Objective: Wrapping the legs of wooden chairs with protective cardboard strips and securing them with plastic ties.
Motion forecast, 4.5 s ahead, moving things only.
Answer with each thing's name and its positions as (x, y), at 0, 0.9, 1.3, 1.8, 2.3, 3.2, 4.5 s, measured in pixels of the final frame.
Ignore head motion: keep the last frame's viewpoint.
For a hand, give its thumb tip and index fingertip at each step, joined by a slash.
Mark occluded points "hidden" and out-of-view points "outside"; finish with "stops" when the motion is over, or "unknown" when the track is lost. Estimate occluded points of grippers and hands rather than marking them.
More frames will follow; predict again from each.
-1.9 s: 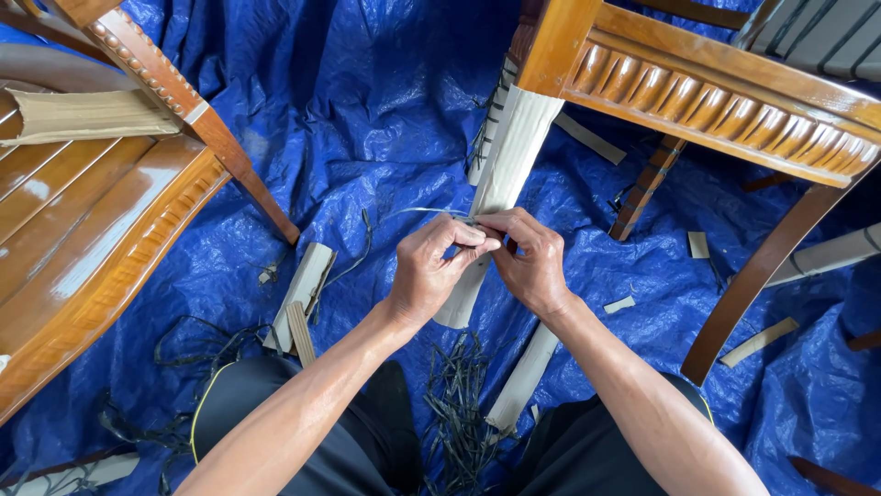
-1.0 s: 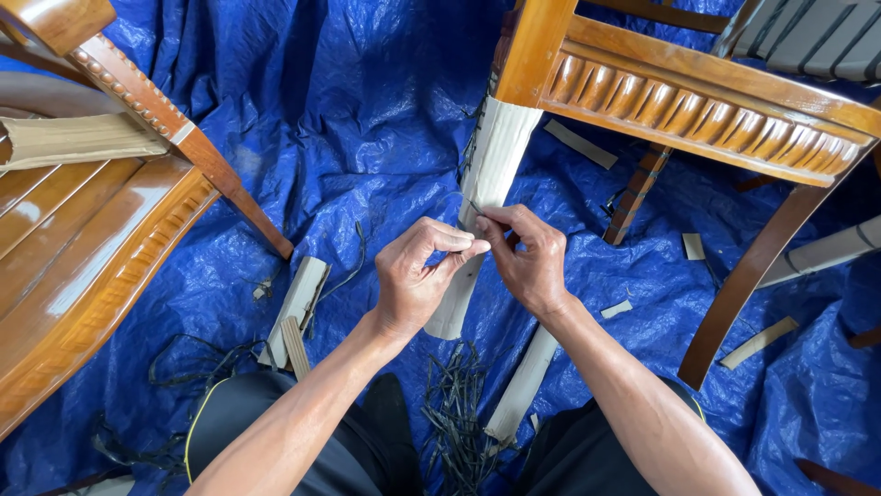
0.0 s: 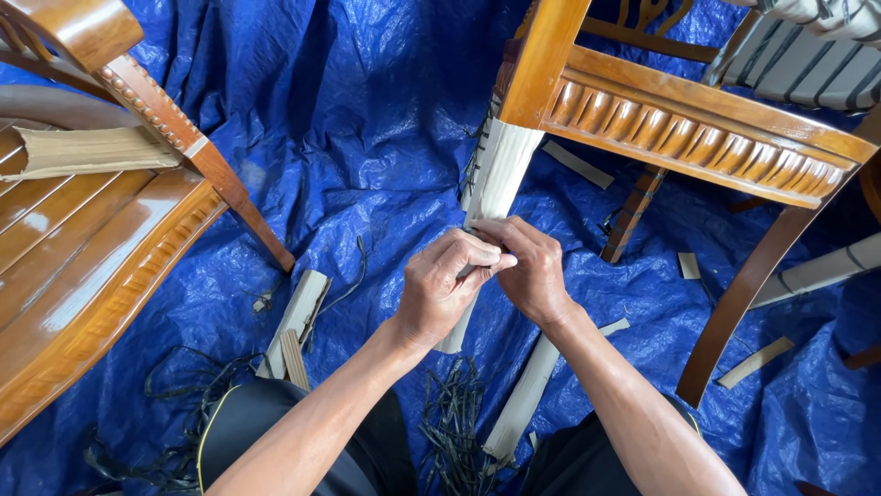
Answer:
dark plastic tie: (489, 240) (468, 232) (466, 232) (484, 226) (479, 206) (488, 209) (479, 204)
left hand: (508, 265)/(496, 260) (457, 241)/(464, 224) (467, 243)/(464, 229) (482, 215)/(489, 231) (430, 178)/(440, 184) (470, 185)/(465, 194) (431, 169)/(448, 185)
right hand: (484, 242)/(479, 220) (479, 243)/(468, 233) (479, 248)/(469, 232) (495, 235)/(489, 228) (501, 225)/(509, 223) (509, 219)/(513, 219) (503, 220)/(497, 216)

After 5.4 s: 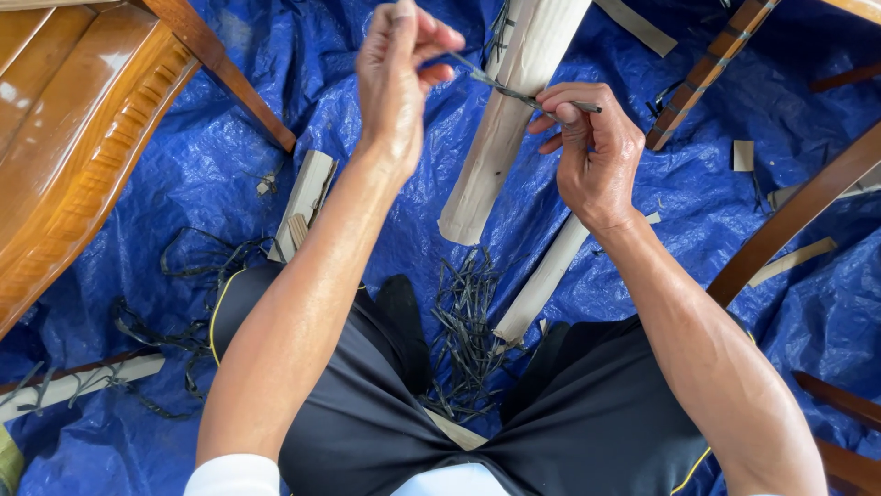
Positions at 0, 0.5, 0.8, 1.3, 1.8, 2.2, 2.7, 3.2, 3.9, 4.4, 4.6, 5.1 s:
dark plastic tie: (512, 92) (514, 88) (517, 90) (519, 91) (526, 96) (526, 101) (621, 73) (607, 86) (530, 86) (551, 99) (545, 107) (599, 91)
left hand: (411, 13)/(430, 34) (492, 89)/(491, 71) (495, 80)/(496, 71) (495, 80)/(497, 68) (506, 101)/(508, 83) (507, 111)/(511, 94) (507, 103)/(502, 75) (559, 127)/(551, 75) (489, 79)/(503, 62) (537, 125)/(527, 75) (534, 135)/(532, 142) (261, 43)/(256, 28)
right hand: (563, 101)/(552, 105) (543, 116)/(540, 94) (539, 114)/(544, 95) (537, 115)/(545, 96) (546, 113)/(553, 94) (547, 104)/(556, 94) (666, 63)/(669, 78) (667, 62)/(666, 58) (583, 93)/(586, 93) (574, 99)/(577, 98) (574, 102)/(580, 102) (618, 95)/(601, 103)

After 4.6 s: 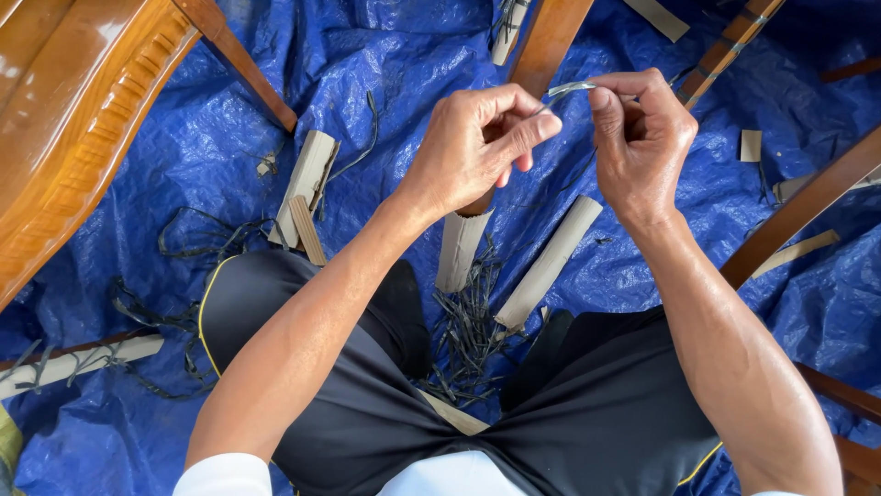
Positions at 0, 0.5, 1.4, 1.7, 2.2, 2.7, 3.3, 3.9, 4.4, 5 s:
long curved cardboard strip: (460, 249) (460, 249) (465, 230) (530, 87) (540, 60) (555, 43) (603, 55) (556, 64) (553, 70) (556, 75)
dark plastic tie: (564, 90) (618, 76) (607, 121) (585, 67) (603, 67) (605, 45) (641, 43) (627, 13) (611, 88) (594, 169)
left hand: (554, 118)/(550, 126) (272, 14)/outside (485, 166)/(487, 161) outside outside (584, 13)/outside (637, 3)/outside (602, 7)/outside (611, 13)/outside (578, 1)/outside
right hand: (594, 86)/(599, 87) (638, 81)/(619, 90) (587, 123)/(574, 122) (592, 95)/(556, 94) (559, 76)/(565, 84) (566, 69)/(571, 79) (606, 54)/(603, 69) (619, 45)/(634, 19) (587, 52)/(572, 53) (554, 65)/(552, 57)

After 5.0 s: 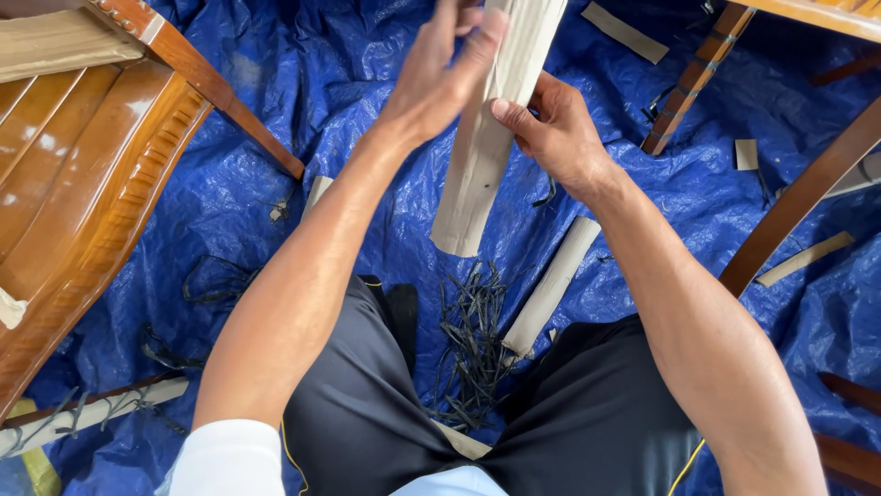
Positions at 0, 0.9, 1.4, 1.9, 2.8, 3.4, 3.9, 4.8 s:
long curved cardboard strip: (493, 110) (479, 122) (484, 112) (479, 121) stops
dark plastic tie: (548, 190) (554, 197) (441, 88) (467, 98) (472, 95) (470, 115) (488, 104) (491, 116)
left hand: (501, 43)/(480, 0) (461, 62)/(467, 74) (448, 81)/(447, 91) (473, 116)/(467, 114) (471, 87)/(470, 80) (476, 104)/(476, 97) (487, 71)/(475, 90) (491, 90)/(496, 108)
right hand: (492, 101)/(493, 92) (476, 105)/(487, 88) (482, 100)/(526, 97) (493, 106)/(490, 97) (486, 99)/(488, 92) (483, 111)/(489, 106) (496, 109)/(493, 102) (502, 105)/(503, 109)

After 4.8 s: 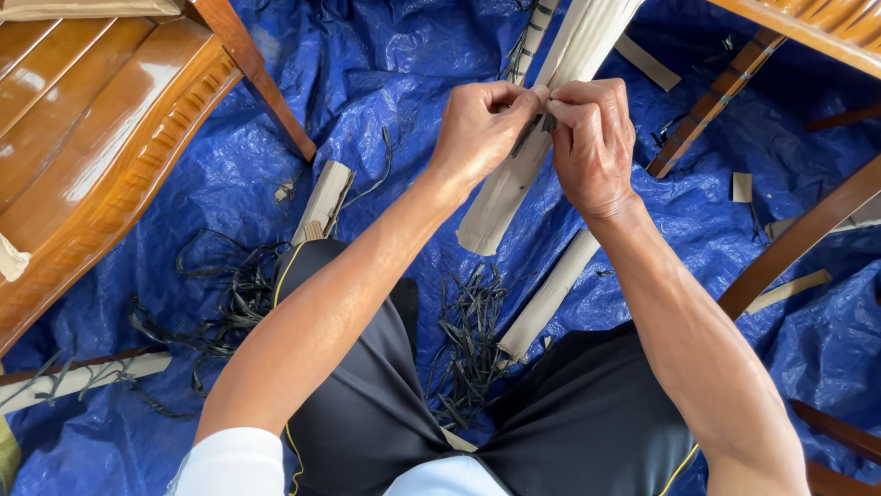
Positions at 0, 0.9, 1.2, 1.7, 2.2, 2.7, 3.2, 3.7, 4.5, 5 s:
dark plastic tie: (540, 113) (550, 110) (546, 91) (534, 81) (543, 88) (578, 101) (560, 95) (551, 94) (565, 85) (544, 90)
left hand: (545, 88)/(542, 107) (549, 84)/(551, 86) (543, 79)/(538, 77) (508, 53)/(504, 62) (509, 45)/(502, 57) (567, 104)/(577, 83) (537, 62)/(549, 63) (509, 11)/(511, 51) (565, 87)/(566, 83) (528, 54)/(540, 58)
right hand: (552, 104)/(558, 107) (556, 99)/(560, 107) (547, 95)/(558, 100) (554, 95)/(567, 102) (569, 106)/(581, 114) (614, 53)/(631, 64) (554, 116)/(578, 131) (572, 104)/(590, 136) (579, 82)/(586, 98) (560, 92)/(563, 90)

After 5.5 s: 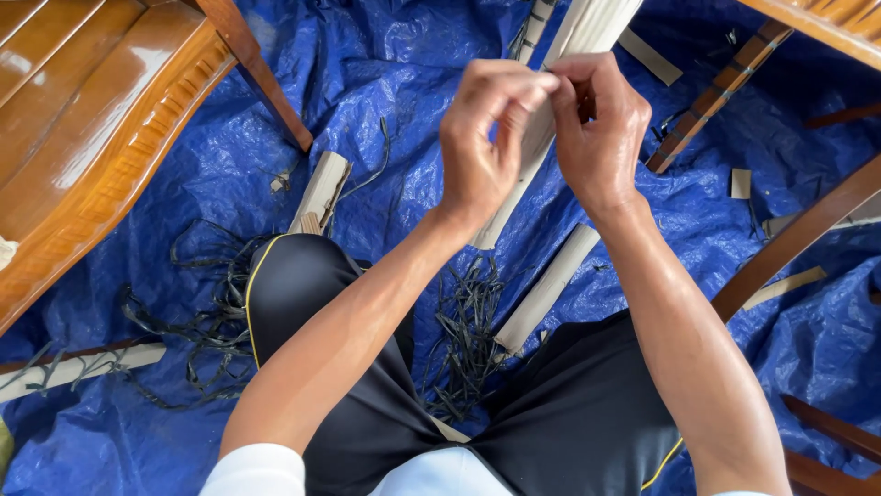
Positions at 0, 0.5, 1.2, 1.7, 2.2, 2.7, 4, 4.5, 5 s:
dark plastic tie: (385, 158) (385, 158) (385, 158) (385, 158) (385, 158) (385, 158) (385, 158) (385, 158) (395, 110)
left hand: (530, 84)/(540, 77) (555, 80)/(572, 52) (538, 86)/(537, 76) (536, 80)/(537, 71) (530, 91)/(526, 88) (536, 92)/(532, 87) (439, 72)/(434, 66) (381, 201)/(375, 184) (375, 175)/(373, 173)
right hand: (554, 75)/(562, 72) (542, 88)/(548, 84) (556, 65)/(565, 67) (550, 92)/(555, 84) (553, 93)/(556, 84) (549, 94)/(552, 88) (626, 88)/(634, 96) (599, 237)/(611, 232) (614, 259)/(627, 255)

